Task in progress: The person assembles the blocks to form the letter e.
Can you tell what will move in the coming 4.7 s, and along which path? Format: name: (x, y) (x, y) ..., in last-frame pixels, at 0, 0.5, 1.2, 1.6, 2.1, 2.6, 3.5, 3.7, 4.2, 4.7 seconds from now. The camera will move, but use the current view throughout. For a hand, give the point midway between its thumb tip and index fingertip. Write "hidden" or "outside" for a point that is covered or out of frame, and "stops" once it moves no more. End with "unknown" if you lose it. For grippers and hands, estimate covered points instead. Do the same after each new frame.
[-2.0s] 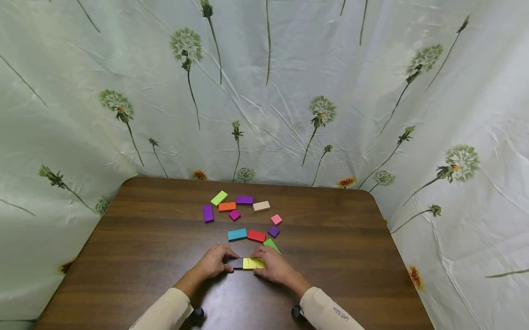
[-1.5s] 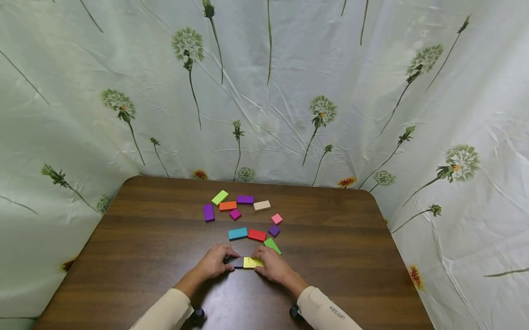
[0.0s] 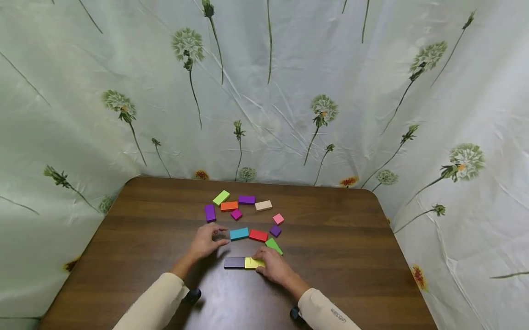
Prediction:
purple rectangular block: (210, 213) (210, 210) (212, 211) (210, 213) (211, 225) (218, 238) (222, 242) stops
left hand: (224, 238) (211, 212) (211, 213) (210, 216) (211, 227) (217, 242) (220, 247) stops

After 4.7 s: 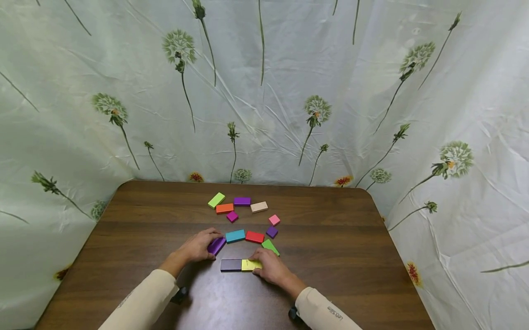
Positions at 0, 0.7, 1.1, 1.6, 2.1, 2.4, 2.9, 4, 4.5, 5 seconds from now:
lime green rectangular block: (216, 200) (216, 200) (216, 200) (216, 200) (216, 200) (216, 200) (218, 200) (209, 205) (201, 239) (201, 263)
left hand: (216, 250) (216, 250) (216, 250) (217, 250) (215, 230) (214, 212) (215, 203) (207, 207) (200, 242) (200, 266)

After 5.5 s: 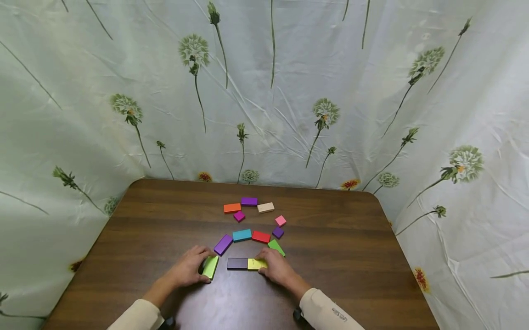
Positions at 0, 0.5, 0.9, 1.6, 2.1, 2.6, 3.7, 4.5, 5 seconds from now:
right hand: (253, 268) (253, 268) (253, 268) (253, 268) (253, 268) (253, 267) (253, 267) (278, 226) (280, 225)

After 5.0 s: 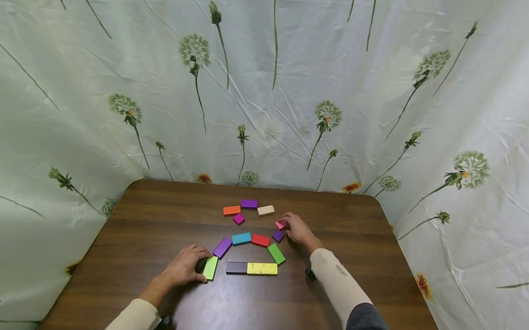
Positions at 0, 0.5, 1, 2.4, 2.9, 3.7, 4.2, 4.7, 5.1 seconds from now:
light pink square block: (280, 225) (280, 226) (280, 226) (254, 238) (236, 250) (221, 264) stops
right hand: (280, 228) (279, 228) (279, 228) (250, 242) (233, 255) (218, 267) stops

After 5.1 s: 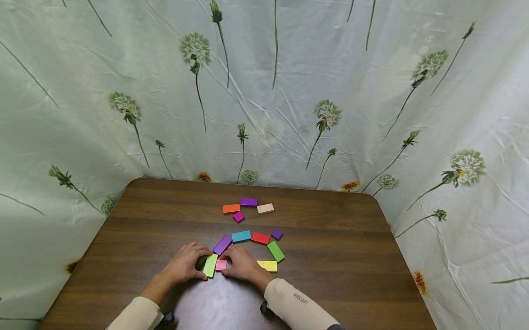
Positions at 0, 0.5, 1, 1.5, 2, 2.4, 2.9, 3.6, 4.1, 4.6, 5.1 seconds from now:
right hand: (218, 268) (218, 268) (221, 267) (243, 263) (249, 270) stops

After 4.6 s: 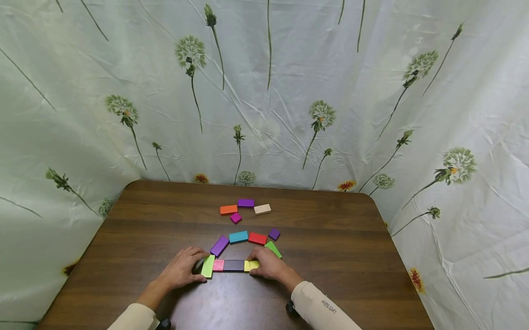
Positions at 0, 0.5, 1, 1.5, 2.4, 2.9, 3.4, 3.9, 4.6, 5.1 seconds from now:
orange rectangular block: (228, 209) (228, 209) (228, 209) (231, 209) (231, 210) (227, 212) (220, 220) (215, 234) (209, 255) (211, 281)
left hand: (205, 269) (205, 260) (215, 226) (226, 212) (228, 212) (225, 213) (219, 223) (215, 237) (212, 257) (213, 286)

